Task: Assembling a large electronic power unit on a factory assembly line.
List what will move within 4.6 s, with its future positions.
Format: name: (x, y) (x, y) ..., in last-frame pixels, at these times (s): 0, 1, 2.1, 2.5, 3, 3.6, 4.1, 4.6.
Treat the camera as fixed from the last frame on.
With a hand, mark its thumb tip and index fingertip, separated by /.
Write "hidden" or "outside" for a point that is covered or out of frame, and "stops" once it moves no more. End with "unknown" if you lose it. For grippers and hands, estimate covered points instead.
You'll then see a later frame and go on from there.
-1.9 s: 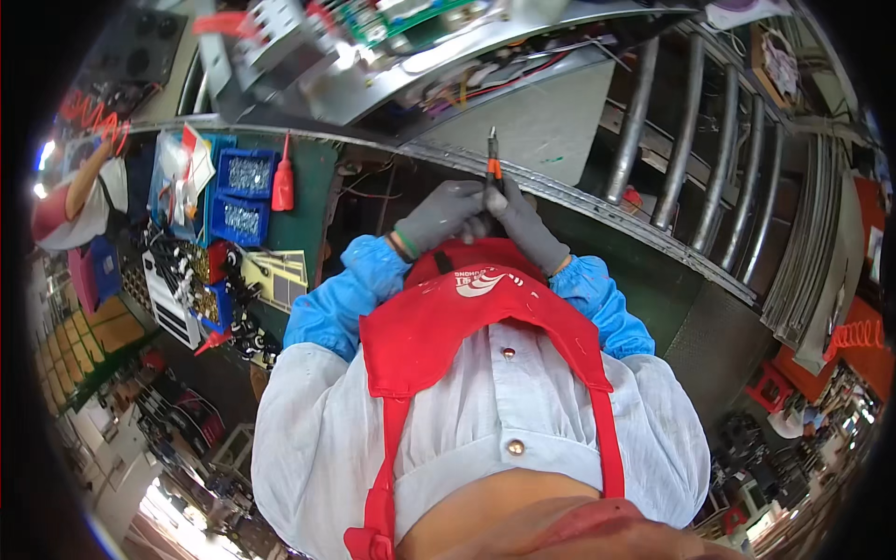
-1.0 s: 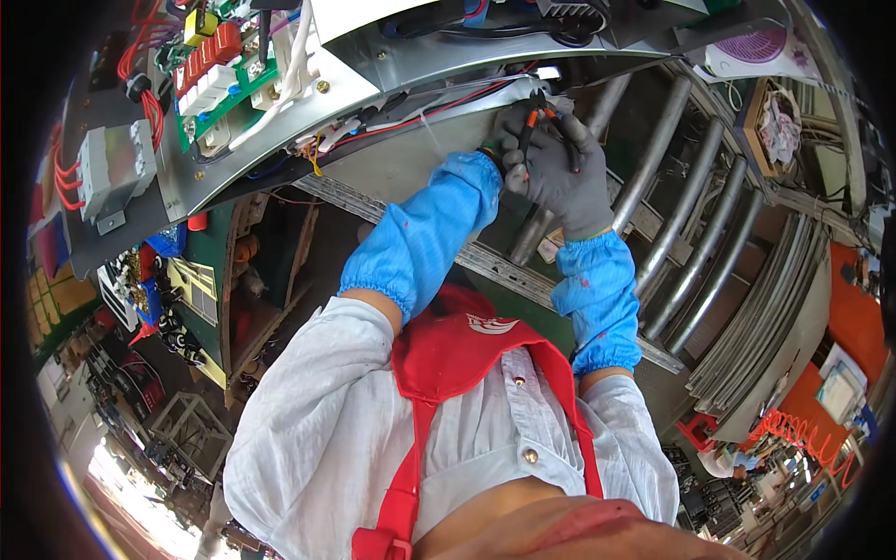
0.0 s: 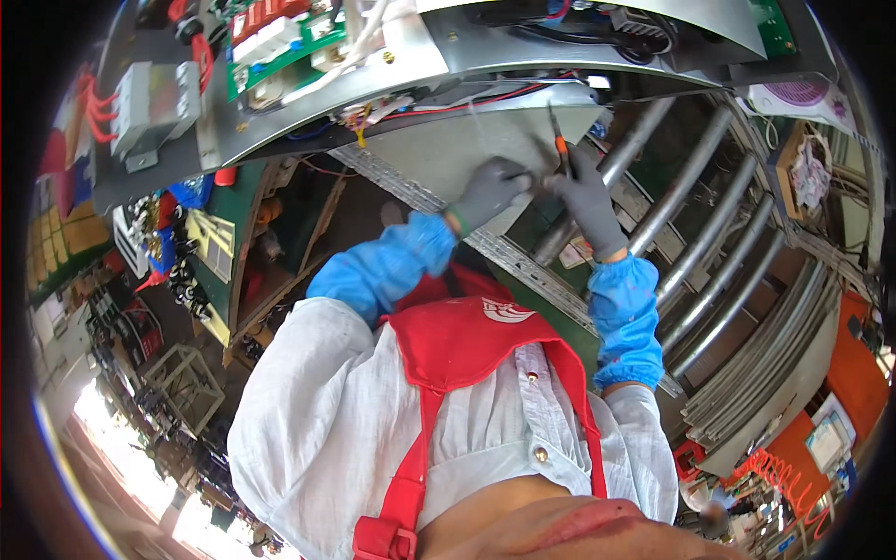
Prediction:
orange-handled cutting pliers: (559, 140) (498, 132) (215, 207) (216, 199) stops
large open metal power unit: (399, 63) (399, 63) (399, 63) (399, 63) (393, 25) (389, 47) (302, 7) (302, 7)
left hand: (522, 178)/(526, 176) (471, 138)/(481, 126) (220, 240)/(225, 234) (126, 86)/(115, 83) (141, 140)/(100, 115) (136, 137)/(113, 109) unknown
right hand: (551, 178)/(544, 157) (516, 161)/(520, 117) (240, 227)/(235, 188) (307, 195)/(315, 179) (724, 87)/(706, 66) (684, 191)/(678, 156) (582, 313)/(569, 268) unknown

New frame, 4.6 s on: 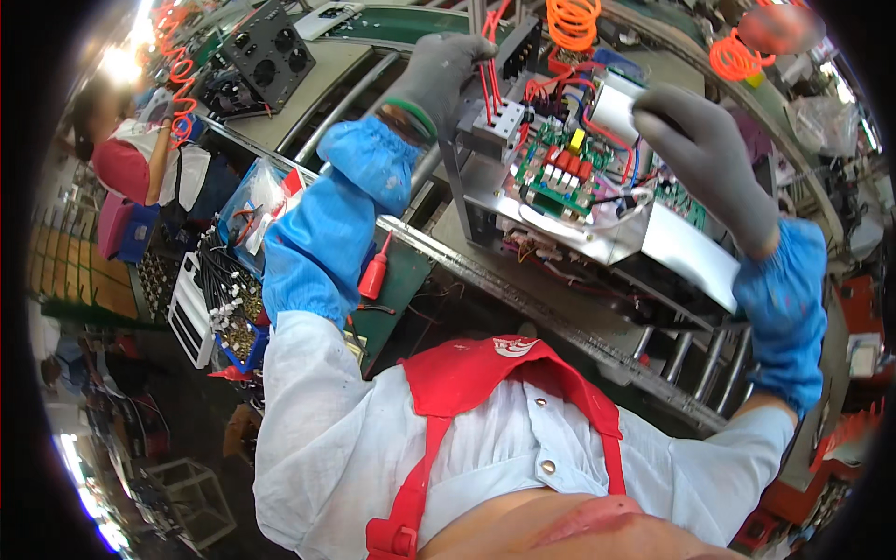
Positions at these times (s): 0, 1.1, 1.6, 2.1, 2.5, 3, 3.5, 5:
bunch of red wires: (489, 63) (467, 49) (465, 58) (482, 43) (503, 65) (501, 64) (498, 67) (492, 70)
left hand: (484, 45)/(493, 49) (458, 56)/(474, 55) (453, 42)/(466, 44) (471, 40)/(488, 43) (450, 38)/(463, 43) (463, 40)/(470, 42) (474, 41)/(478, 38) (488, 53)/(497, 51)
right hand: (644, 123)/(641, 111) (541, 31)/(537, 29) (522, 41)/(521, 40) outside (540, 44)/(540, 43) (524, 44)/(522, 43) (522, 44)/(521, 41) (517, 48)/(511, 49)

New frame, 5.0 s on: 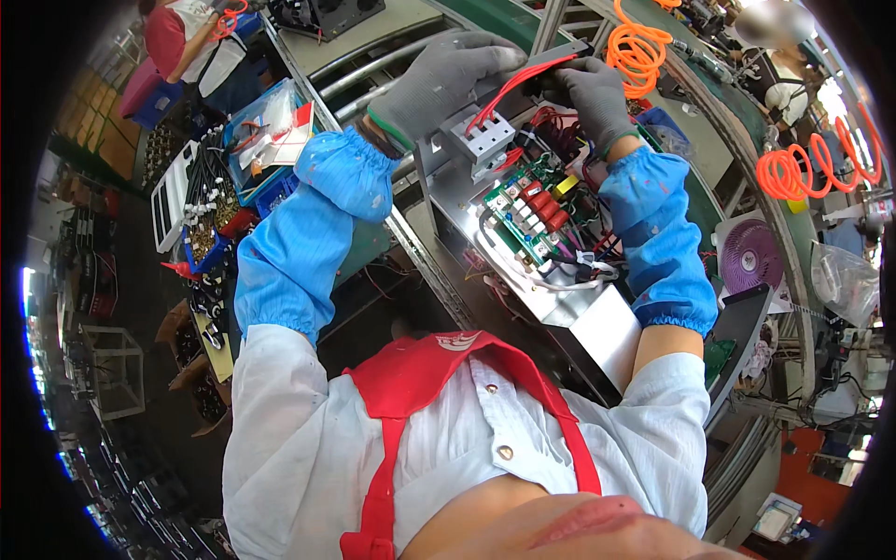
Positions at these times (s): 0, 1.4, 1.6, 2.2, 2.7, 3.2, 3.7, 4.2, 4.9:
left hand: (508, 58)/(524, 61) (304, 131)/(302, 144) (361, 75)/(369, 68) (493, 51)/(500, 48) (490, 46)/(493, 44) (480, 50)/(487, 50) (478, 43)/(482, 49) stops
right hand: (558, 67)/(554, 66) (572, 60)/(567, 56) (549, 67)/(551, 57) (510, 77)/(513, 63) (583, 71)/(578, 73) (556, 83)/(556, 75) (556, 69)/(568, 74) (549, 71)/(550, 72) (558, 64)/(566, 67)

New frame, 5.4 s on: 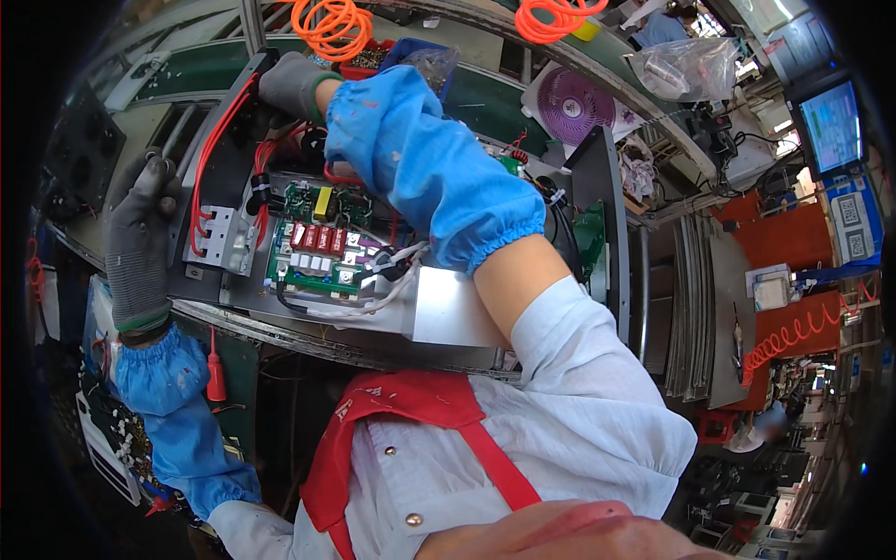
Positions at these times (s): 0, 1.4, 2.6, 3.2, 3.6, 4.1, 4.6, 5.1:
left hand: (153, 163)/(171, 156) (160, 132)/(173, 121) (176, 170)/(183, 156) (175, 171)/(182, 161) (169, 169)/(173, 160) (176, 133)/(180, 106) (169, 178)/(174, 159) (175, 186)/(179, 171)
right hand: (276, 103)/(275, 92) (188, 154)/(205, 127) (273, 94)/(279, 89) (268, 104)/(291, 90) (270, 103)/(277, 102) (194, 134)/(201, 115) (275, 107)/(279, 97) (269, 110)/(268, 105)

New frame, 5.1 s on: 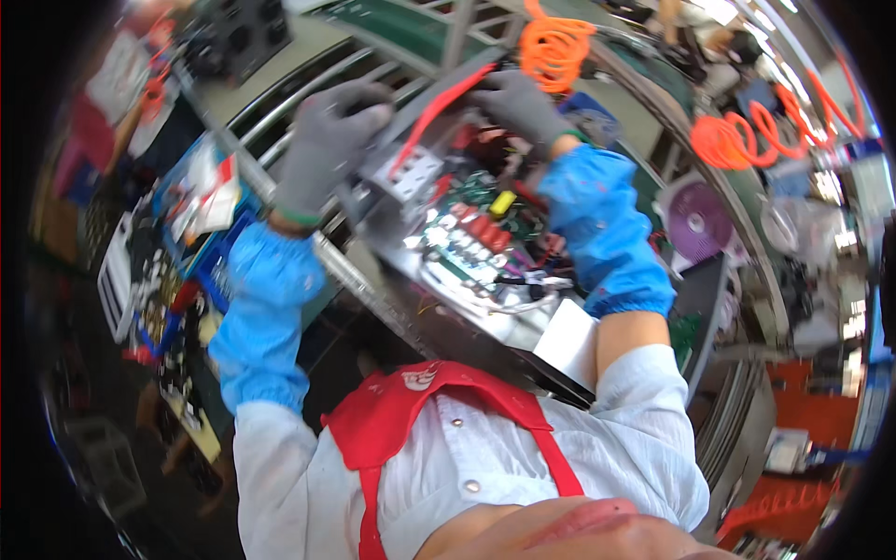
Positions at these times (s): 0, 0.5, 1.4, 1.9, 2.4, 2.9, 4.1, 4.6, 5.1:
left hand: (377, 112)/(382, 102) (368, 112)/(372, 104) (305, 170)/(310, 163) (237, 270)/(238, 263) (231, 263)/(233, 261) (237, 260)/(230, 250) (236, 163)/(250, 156) (415, 52)/(435, 56) (397, 72)/(434, 71)
right hand: (467, 99)/(464, 93) (460, 102)/(481, 99) (443, 94)/(447, 104) (452, 102)/(452, 96) (489, 95)/(481, 100) (520, 100)/(513, 99) (456, 104)/(461, 101) (451, 84)/(440, 109) (462, 86)/(435, 113)

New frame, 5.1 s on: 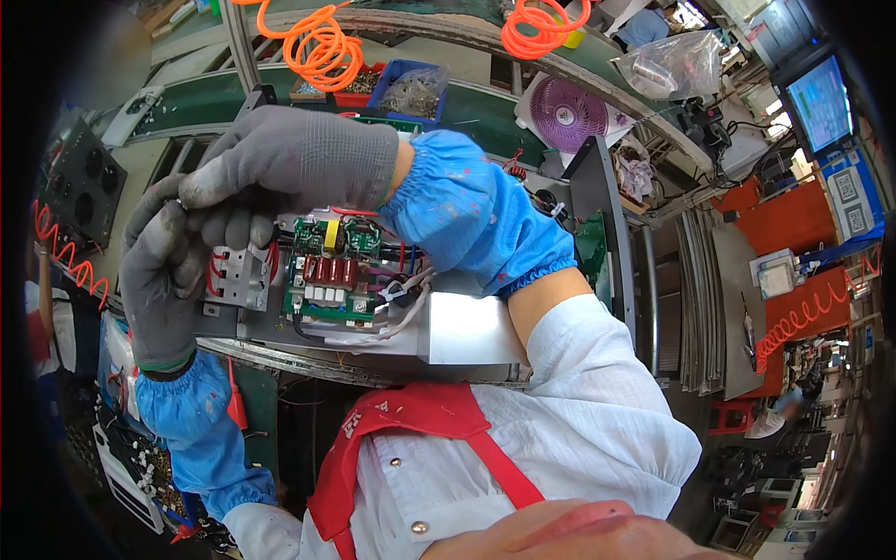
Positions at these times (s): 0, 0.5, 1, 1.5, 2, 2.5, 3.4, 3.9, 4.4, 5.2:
left hand: (156, 211)/(193, 174) (161, 191)/(176, 176) (184, 207)/(203, 196) (185, 211)/(204, 204) (181, 214)/(200, 203) (181, 220)/(193, 206) (193, 205)/(208, 191) (190, 210)/(206, 197) (186, 221)/(197, 206) (194, 220)/(202, 207)
right hand: (198, 191)/(201, 225) (286, 135)/(294, 124) (260, 155)/(267, 147) (255, 155)/(268, 150) (257, 152)/(269, 148) (256, 153)/(267, 151) (277, 142)/(272, 137) (265, 146)/(274, 139) (272, 151)/(257, 149) (271, 141)/(274, 148)

